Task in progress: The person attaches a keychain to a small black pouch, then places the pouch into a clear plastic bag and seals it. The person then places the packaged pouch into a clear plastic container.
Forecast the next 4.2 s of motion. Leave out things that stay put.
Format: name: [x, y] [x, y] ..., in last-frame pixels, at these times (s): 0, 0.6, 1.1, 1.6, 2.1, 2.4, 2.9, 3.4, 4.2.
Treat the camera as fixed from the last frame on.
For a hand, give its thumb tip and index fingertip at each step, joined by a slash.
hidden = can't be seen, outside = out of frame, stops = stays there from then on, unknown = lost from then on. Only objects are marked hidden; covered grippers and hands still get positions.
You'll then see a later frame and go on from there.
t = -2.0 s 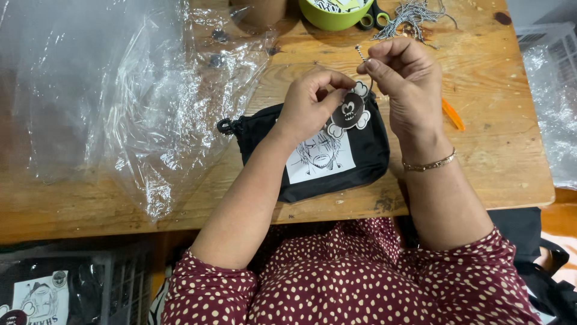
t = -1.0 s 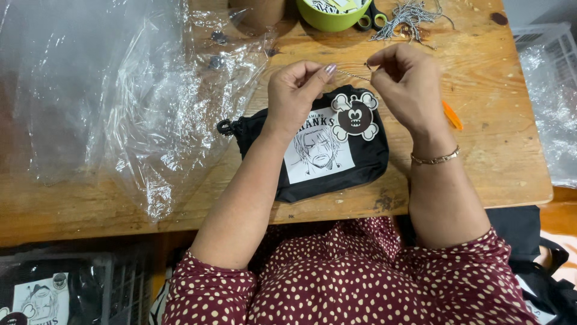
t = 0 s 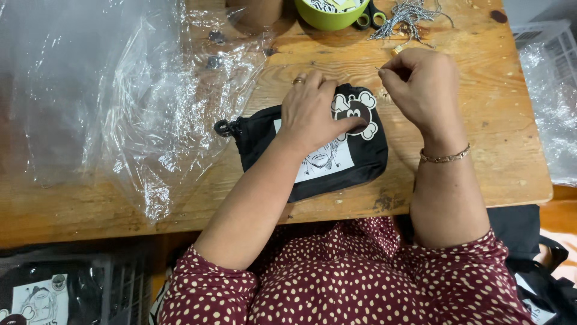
skull and crossbones keychain charm: [355, 116] [345, 103] [342, 97] stops
short silver ball chain: [381, 74] [361, 85] [344, 81] [343, 79] hidden hidden hidden hidden hidden
left hand: [365, 122]/[335, 85] [350, 95]/[343, 75] [343, 85]/[341, 75] [340, 85]/[340, 76] [337, 74]/[339, 78] stops
right hand: [386, 73]/[385, 77] [366, 85]/[364, 86] [350, 83]/[351, 84] [347, 80]/[348, 81] [347, 77]/[347, 74] [349, 79]/[343, 74] [347, 78]/[344, 80] [346, 78]/[343, 80] [343, 78]/[339, 77]

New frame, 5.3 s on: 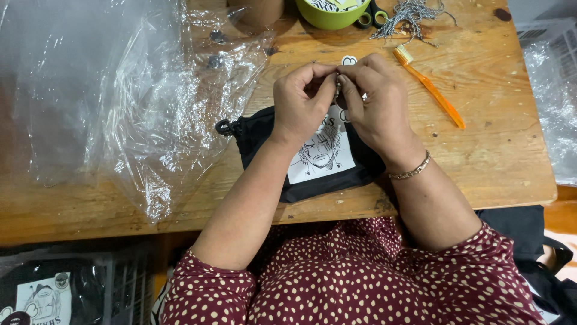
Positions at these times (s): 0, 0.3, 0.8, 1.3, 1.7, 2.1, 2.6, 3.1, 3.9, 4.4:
skull and crossbones keychain charm: [341, 92] [341, 89] [340, 91] [342, 88] [336, 76] [339, 98] [339, 117] [344, 122] [346, 125] [384, 151]
short silver ball chain: [337, 81] [336, 75] [336, 76] [338, 77] [323, 72] [327, 81] [329, 83] [353, 70] [342, 85] [388, 121]
left hand: [336, 76]/[342, 73] [333, 73]/[340, 75] [334, 76]/[335, 70] [332, 73]/[331, 61] [318, 66]/[313, 52] [319, 65]/[314, 50] [319, 66]/[312, 52] [327, 76]/[328, 56] [336, 79]/[337, 77] [360, 109]/[347, 84]
right hand: [342, 77]/[336, 68] [347, 78]/[337, 70] [343, 78]/[340, 73] [341, 85]/[342, 76] [350, 110]/[338, 106] [338, 103]/[339, 99] [332, 105]/[332, 104] [357, 72]/[364, 72] [338, 87]/[335, 91] [390, 121]/[391, 129]

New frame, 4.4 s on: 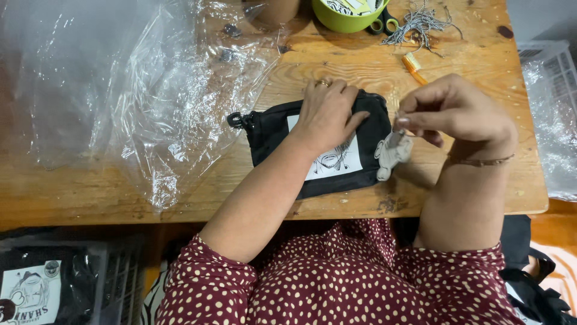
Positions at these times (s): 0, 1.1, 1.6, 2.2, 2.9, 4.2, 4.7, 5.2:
skull and crossbones keychain charm: [393, 153] [388, 149] [375, 139] [371, 131] [367, 129] stops
short silver ball chain: [398, 125] [358, 115] [342, 107] [343, 97] [342, 91] stops
left hand: [369, 112]/[359, 87] [345, 94]/[337, 86] [345, 81]/[323, 74] [339, 79]/[331, 83] [327, 75]/[328, 69] [335, 83]/[327, 86] [322, 82]/[328, 80] [325, 80]/[322, 85]
right hand: [400, 125]/[401, 133] [359, 122]/[367, 128] [342, 113]/[348, 121] [346, 104]/[350, 110] [345, 99]/[345, 100] stops

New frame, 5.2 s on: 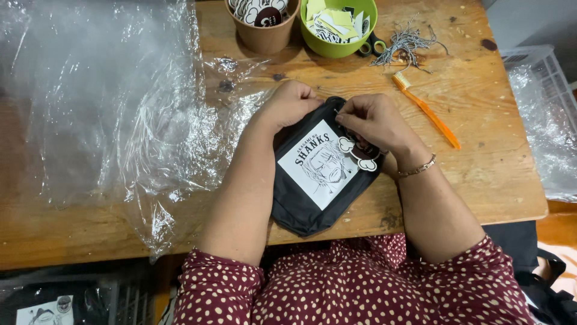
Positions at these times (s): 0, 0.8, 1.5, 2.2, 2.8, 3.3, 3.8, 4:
black pouch with white Shanks print: [319, 167] [324, 172] [323, 174] [324, 177] stops
skull and crossbones keychain charm: [364, 148] [355, 143] [354, 141] [360, 148] stops
left hand: [320, 105]/[318, 110] [332, 106]/[330, 111] [329, 108]/[328, 115] [328, 108]/[325, 121] [331, 112]/[330, 120] [327, 112]/[327, 118] [334, 113]/[330, 120] [333, 114]/[329, 120]
right hand: [341, 121]/[340, 121] [343, 104]/[341, 108] [344, 105]/[342, 109] [337, 118]/[340, 119] [341, 118]/[342, 119] [340, 119]/[340, 117] [343, 120]/[344, 122] [342, 120]/[343, 120]

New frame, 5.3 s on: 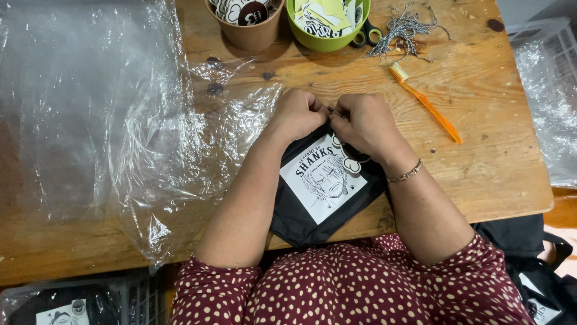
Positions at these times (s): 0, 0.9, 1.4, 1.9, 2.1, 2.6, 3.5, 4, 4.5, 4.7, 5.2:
left hand: [322, 115]/[324, 117] [324, 113]/[325, 118] [323, 114]/[322, 121] [318, 118]/[317, 124] [317, 119]/[316, 125] [319, 121]/[314, 128] [325, 116]/[319, 122] [325, 118]/[320, 124] stops

